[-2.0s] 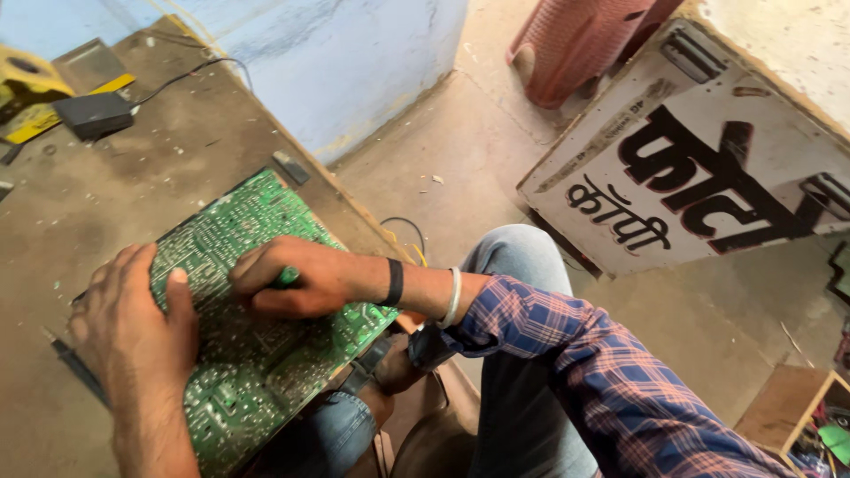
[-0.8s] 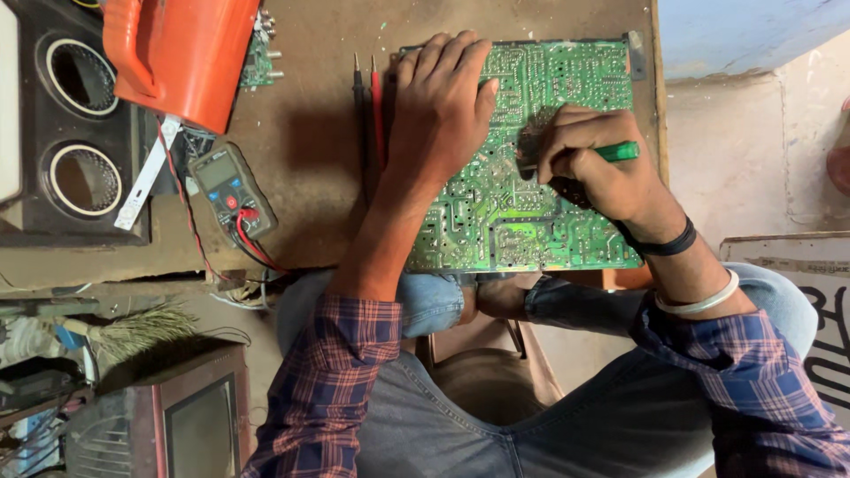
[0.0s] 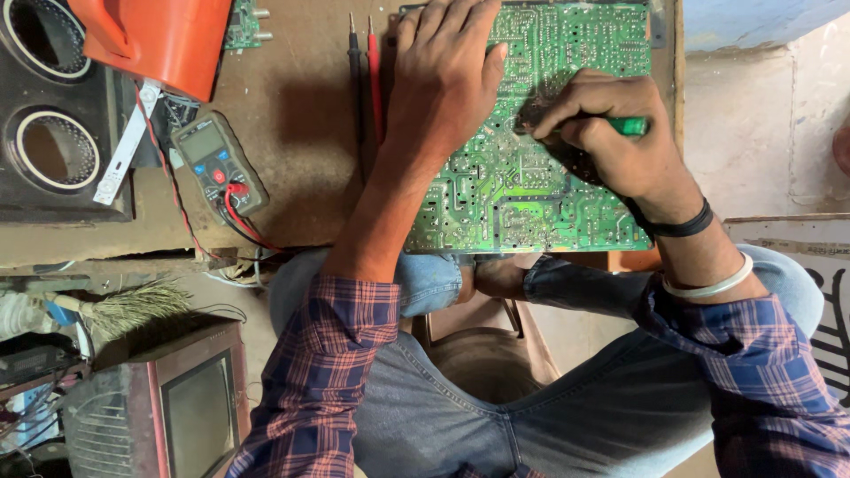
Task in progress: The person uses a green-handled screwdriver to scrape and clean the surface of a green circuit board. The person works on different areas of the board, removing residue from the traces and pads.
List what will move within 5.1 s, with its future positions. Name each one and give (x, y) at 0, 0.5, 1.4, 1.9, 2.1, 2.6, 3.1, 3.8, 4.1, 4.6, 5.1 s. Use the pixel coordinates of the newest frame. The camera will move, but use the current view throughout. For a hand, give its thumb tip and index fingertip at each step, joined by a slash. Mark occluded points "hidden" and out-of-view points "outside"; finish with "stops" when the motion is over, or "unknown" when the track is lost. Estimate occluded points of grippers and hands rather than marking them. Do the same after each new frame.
left hand: (503, 48)/outside (504, 47)/outside (506, 44)/outside (509, 43)/outside (509, 43)/outside (507, 44)/(499, 0) (508, 45)/(498, 5) (508, 44)/(501, 1) (507, 43)/(498, 4) stops

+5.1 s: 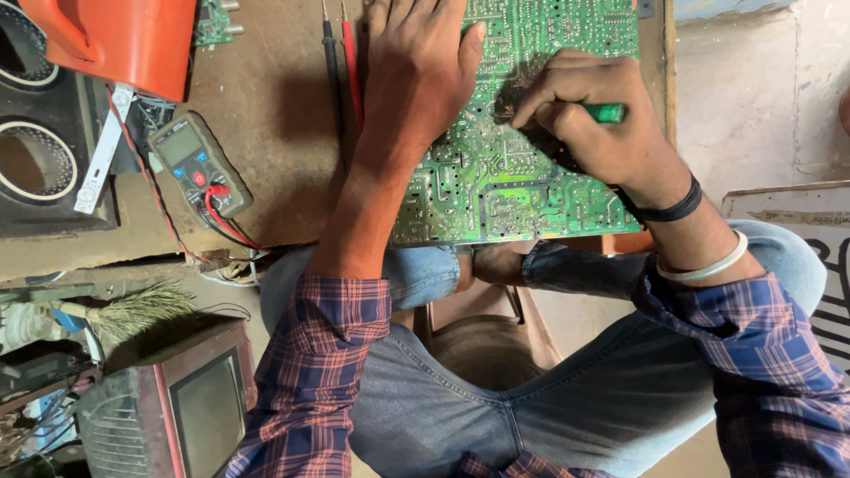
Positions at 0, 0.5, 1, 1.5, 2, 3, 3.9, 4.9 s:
green-handled screwdriver: (594, 113) (590, 117) (600, 108) stops

